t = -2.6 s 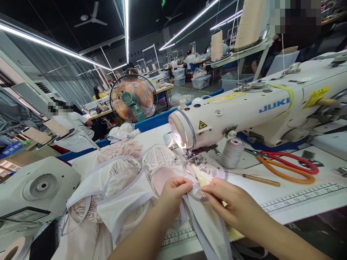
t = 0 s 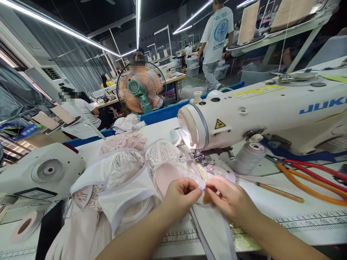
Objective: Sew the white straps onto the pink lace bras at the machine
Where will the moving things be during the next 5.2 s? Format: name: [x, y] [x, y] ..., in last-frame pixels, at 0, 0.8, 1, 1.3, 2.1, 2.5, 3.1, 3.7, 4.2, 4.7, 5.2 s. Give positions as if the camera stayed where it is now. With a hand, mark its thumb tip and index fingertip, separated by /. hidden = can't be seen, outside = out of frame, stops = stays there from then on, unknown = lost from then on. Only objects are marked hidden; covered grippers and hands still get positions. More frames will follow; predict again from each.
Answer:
right hand: [210, 187]/[207, 191] [211, 188]/[203, 192] [211, 189]/[204, 195] [211, 189]/[204, 195] [208, 190]/[206, 200] [203, 190]/[205, 195] [205, 189]/[201, 182] [209, 188]/[202, 183] [209, 189]/[202, 183] [202, 184]/[198, 186] [199, 177]/[200, 184]

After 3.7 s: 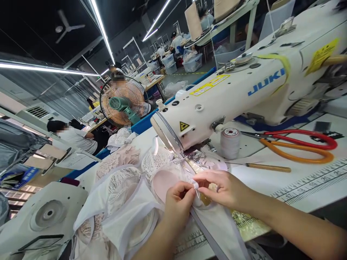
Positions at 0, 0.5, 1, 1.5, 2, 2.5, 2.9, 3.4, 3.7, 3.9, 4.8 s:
left hand: [197, 188]/[197, 194] [195, 186]/[195, 193] [192, 189]/[191, 197] [195, 194]/[192, 195] [194, 192]/[195, 199] [194, 192]/[194, 202] [196, 196]/[192, 197] [190, 194]/[187, 187] [188, 187]/[191, 189] [187, 184]/[191, 190] [193, 191]/[193, 196]
right hand: [200, 187]/[193, 184] [201, 189]/[193, 184] [190, 187]/[188, 189] [188, 180]/[191, 186] [195, 172]/[193, 176] [220, 157]/[220, 164] [209, 165]/[207, 169] [194, 175]/[198, 183] [194, 175]/[199, 183] [194, 176]/[199, 183] [194, 177]/[200, 185]

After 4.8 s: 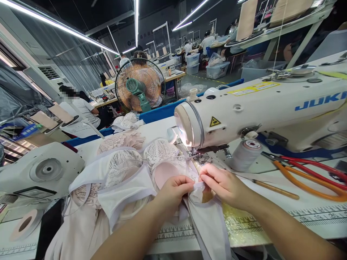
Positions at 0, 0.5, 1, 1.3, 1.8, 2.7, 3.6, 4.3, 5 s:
left hand: [198, 186]/[195, 191] [200, 186]/[194, 189] [195, 184]/[191, 185] [196, 183]/[192, 185] [198, 185]/[193, 186] [194, 185]/[194, 187] [191, 189]/[193, 182] outside/[241, 252] [225, 240]/[201, 226]
right hand: [202, 174]/[205, 183] [202, 174]/[206, 182] [201, 174]/[204, 180] [201, 174]/[204, 181] [201, 174]/[203, 180] [202, 172]/[200, 175] [203, 170]/[201, 171] [202, 164]/[203, 165] [202, 167]/[202, 169]

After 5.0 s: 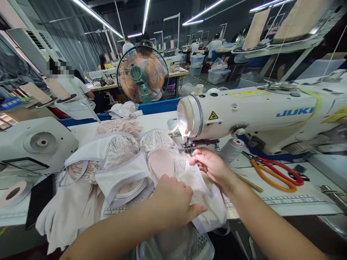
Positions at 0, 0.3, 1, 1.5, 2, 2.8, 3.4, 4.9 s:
pink lace bra with white band: [178, 175] [173, 179] [160, 184] [165, 167] [168, 166] [171, 168] [171, 168] [175, 163]
left hand: [206, 209]/[187, 201] [197, 199]/[183, 189] [163, 191]/[165, 188] [177, 166]/[175, 169] [184, 166]/[180, 168] [192, 170]/[187, 173] [192, 170]/[187, 175] [182, 166]/[184, 171]
right hand: [194, 155]/[194, 157] [191, 168]/[188, 167] [192, 180]/[188, 182] [187, 159]/[186, 162] [202, 155]/[197, 157] [222, 152]/[213, 150] [214, 159]/[206, 156] [197, 169]/[199, 177]

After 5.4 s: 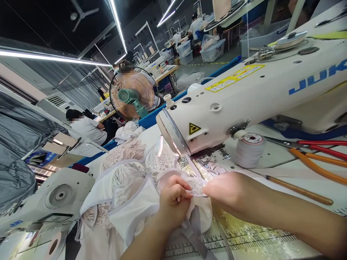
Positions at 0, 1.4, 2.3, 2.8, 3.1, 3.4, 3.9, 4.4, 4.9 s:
pink lace bra with white band: [180, 190] [181, 190] [176, 196] stops
left hand: [190, 193]/[189, 201] [190, 194]/[194, 197] [196, 197]/[196, 200] [195, 196]/[194, 198] [195, 197]/[194, 199] [195, 196]/[194, 200] [195, 197]/[195, 199] stops
right hand: [210, 192]/[218, 204] [210, 192]/[216, 203] [200, 191]/[206, 198] [201, 189]/[206, 196] [202, 190]/[206, 197] [200, 190]/[206, 197] [199, 191]/[206, 199] [200, 192]/[206, 201] [201, 193]/[204, 201]

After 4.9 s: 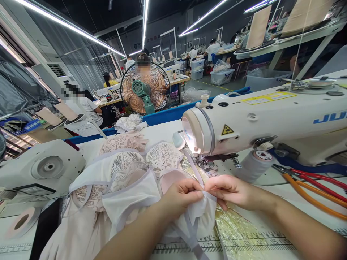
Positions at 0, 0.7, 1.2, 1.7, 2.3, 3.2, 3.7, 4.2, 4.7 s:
left hand: [208, 195]/[203, 197] [209, 195]/[203, 197] [208, 193]/[202, 197] [205, 190]/[200, 193] [203, 185]/[197, 189] [204, 189]/[200, 192] [206, 188]/[200, 193] [204, 187]/[198, 192] [200, 188]/[195, 193]
right hand: [210, 192]/[208, 200] [209, 191]/[210, 201] [208, 194]/[210, 198] [207, 192]/[207, 192] [204, 187]/[203, 190] [205, 196]/[200, 187] [208, 191]/[198, 186] [205, 190]/[199, 185] [208, 191]/[199, 185]

